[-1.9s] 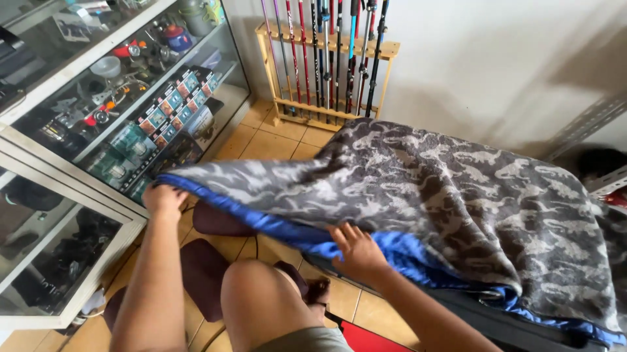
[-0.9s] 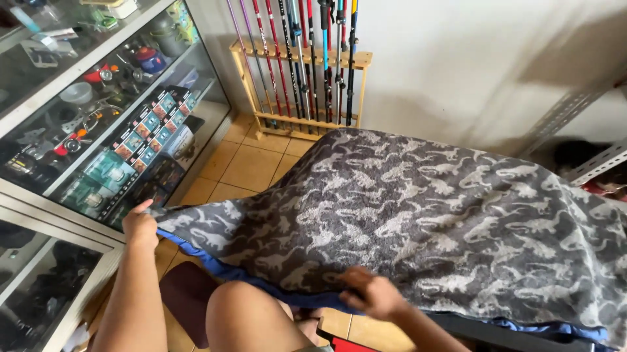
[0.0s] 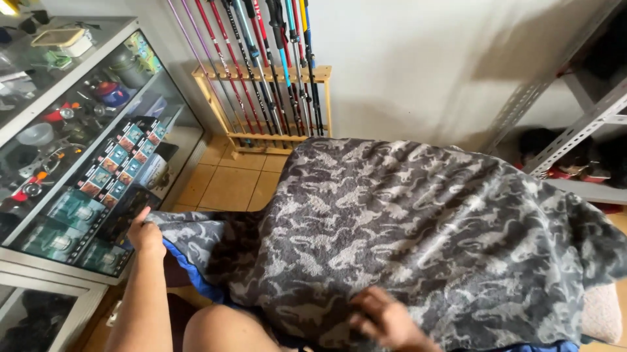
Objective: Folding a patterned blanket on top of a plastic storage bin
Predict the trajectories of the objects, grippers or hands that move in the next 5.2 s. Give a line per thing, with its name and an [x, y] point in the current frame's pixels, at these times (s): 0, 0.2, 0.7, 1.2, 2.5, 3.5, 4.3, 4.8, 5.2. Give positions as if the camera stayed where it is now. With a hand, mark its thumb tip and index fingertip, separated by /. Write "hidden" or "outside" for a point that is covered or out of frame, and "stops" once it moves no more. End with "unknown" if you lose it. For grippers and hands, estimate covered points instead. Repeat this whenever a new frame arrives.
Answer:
gray dinosaur-patterned blanket with blue lining: [392, 240] [393, 237] [417, 238] [420, 241] [417, 248] [406, 223] [409, 221] [407, 219] [409, 215]
left hand: [147, 230]/[150, 207] [151, 227]/[152, 205] [227, 131]/[238, 122] [410, 312]/[430, 318] [438, 276]/[430, 244] [419, 270]/[430, 257] [416, 228]/[416, 201] stops
right hand: [352, 320]/[350, 302] [374, 316]/[371, 288] [374, 311]/[372, 287] [431, 287]/[421, 277] [458, 267]/[451, 259] [449, 168]/[456, 177] [441, 166]/[442, 174] [439, 171]/[451, 179] [459, 162]/[456, 169]

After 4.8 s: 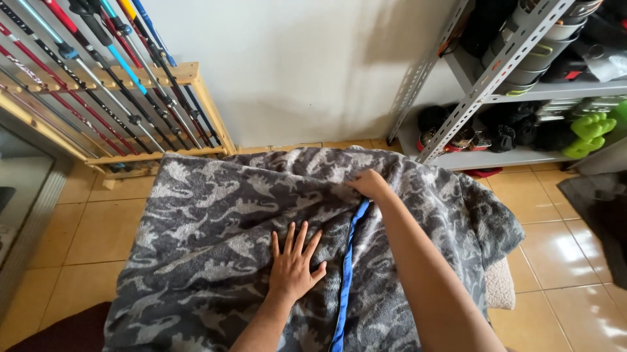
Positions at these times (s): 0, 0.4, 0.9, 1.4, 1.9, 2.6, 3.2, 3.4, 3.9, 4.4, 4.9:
gray dinosaur-patterned blanket with blue lining: [315, 250] [315, 248] [314, 248] [315, 248] [313, 257] [315, 261] [313, 257] [315, 262] [325, 283] [347, 296] [342, 287]
left hand: [326, 263]/[320, 231] [326, 262]/[321, 230] [325, 262]/[320, 232] [330, 261]/[320, 228] [327, 255]/[323, 234] outside/[334, 314] [338, 254]/[327, 228] [345, 285]/[330, 249] outside/[274, 318] outside outside
right hand: [342, 183]/[357, 190] [360, 175]/[359, 181] [349, 170]/[346, 174] [354, 169]/[368, 165] [351, 206]/[364, 200] [337, 181]/[351, 168] [335, 148]/[336, 144] [331, 197]/[334, 182] [315, 301]/[340, 252] [460, 301]/[472, 284] [452, 299]/[454, 299]

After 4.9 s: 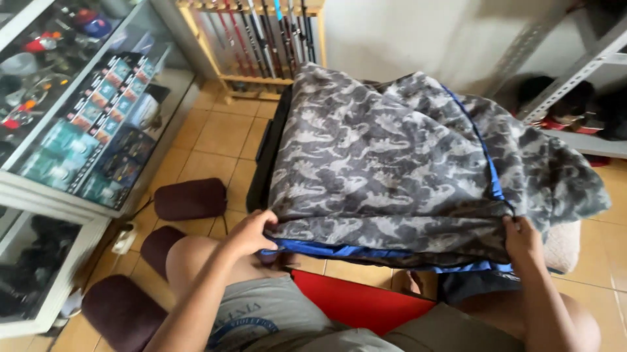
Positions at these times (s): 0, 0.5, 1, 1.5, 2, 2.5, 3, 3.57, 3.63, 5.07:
gray dinosaur-patterned blanket with blue lining: [411, 176] [403, 173] [406, 179] [401, 171] [397, 175] [403, 169] [404, 169] [400, 161] [399, 161] [401, 169]
left hand: [273, 249]/[276, 225] [237, 179]/[236, 167] [269, 207]/[254, 191] [219, 167]/[226, 155] [227, 196]/[238, 184] [239, 197]/[244, 198] [238, 189]/[240, 186] [247, 187]/[238, 180] [247, 191]/[244, 183] [233, 202]/[232, 191]
right hand: [505, 218]/[507, 223] [489, 210]/[503, 190] [464, 232]/[479, 205] [431, 220]/[442, 204] [481, 201]/[486, 174] [461, 232]/[473, 213] [452, 234]/[467, 216] [458, 231]/[466, 224] [457, 231]/[464, 224] unknown

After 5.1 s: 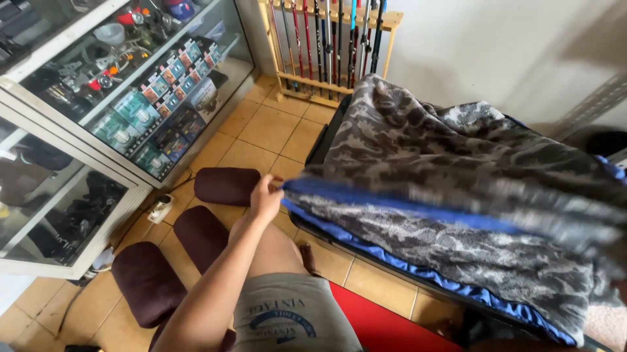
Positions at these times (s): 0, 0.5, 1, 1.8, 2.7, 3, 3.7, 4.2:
gray dinosaur-patterned blanket with blue lining: [460, 196] [467, 199] [470, 206] [471, 201] [445, 199] [437, 197] stops
left hand: [282, 193]/[283, 182] [305, 213]/[305, 184] [323, 186]/[313, 204] [319, 229]/[316, 197] [307, 212]/[311, 189] [304, 198]/[308, 186] [306, 190]/[302, 181] [304, 192]/[296, 190]

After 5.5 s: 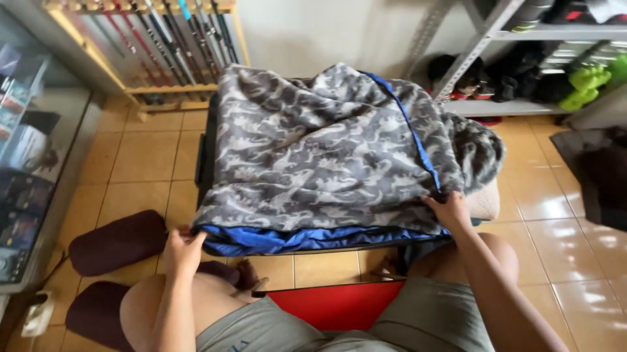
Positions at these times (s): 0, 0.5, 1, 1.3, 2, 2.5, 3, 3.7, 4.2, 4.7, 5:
gray dinosaur-patterned blanket with blue lining: [343, 161] [331, 173] [356, 149] [364, 148] [315, 170] [325, 168] [324, 171] [325, 169] [326, 165] [326, 166] [332, 166]
left hand: [206, 233]/[190, 230] [122, 263]/[117, 250] [190, 238]/[184, 223] [209, 243]/[205, 235] [110, 244]/[105, 242] [150, 238]/[135, 230] [140, 244]/[135, 240] [148, 243]/[139, 233] [394, 254]/[405, 240] [441, 255]/[443, 250] [441, 263]/[442, 253]
right hand: [424, 197]/[446, 196] [390, 206]/[398, 208] [513, 13]/[518, 6] [519, 147]/[520, 146] [384, 195]/[389, 193] [436, 157]/[431, 153] [425, 202]/[431, 200] [464, 156]/[463, 155] [456, 165]/[457, 162] [462, 168]/[463, 166] [464, 194]/[465, 195]

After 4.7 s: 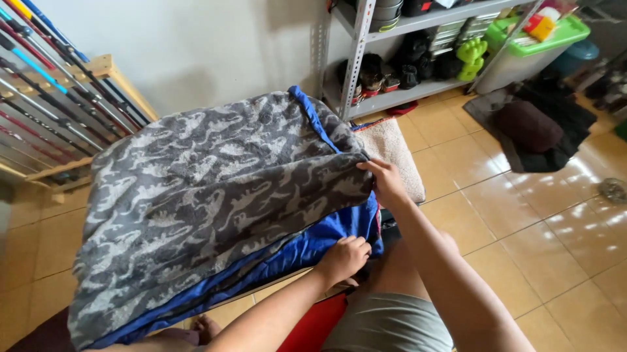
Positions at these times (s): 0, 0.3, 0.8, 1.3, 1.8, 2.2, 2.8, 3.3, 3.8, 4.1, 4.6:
left hand: [367, 257]/[367, 251] [364, 266]/[364, 256] [363, 231]/[359, 202] [367, 230]/[360, 212] [366, 243]/[371, 222] [366, 227]/[361, 215] [365, 218]/[365, 207] [358, 220]/[373, 218] [368, 241]/[364, 229] [349, 212]/[355, 206] [370, 240]/[370, 224]
right hand: [358, 170]/[361, 168] [364, 194]/[368, 195] [377, 213]/[377, 210] [364, 229]/[369, 228] [366, 240]/[380, 235] [376, 227]/[387, 214] [373, 223]/[368, 227] [375, 226]/[377, 231] stops

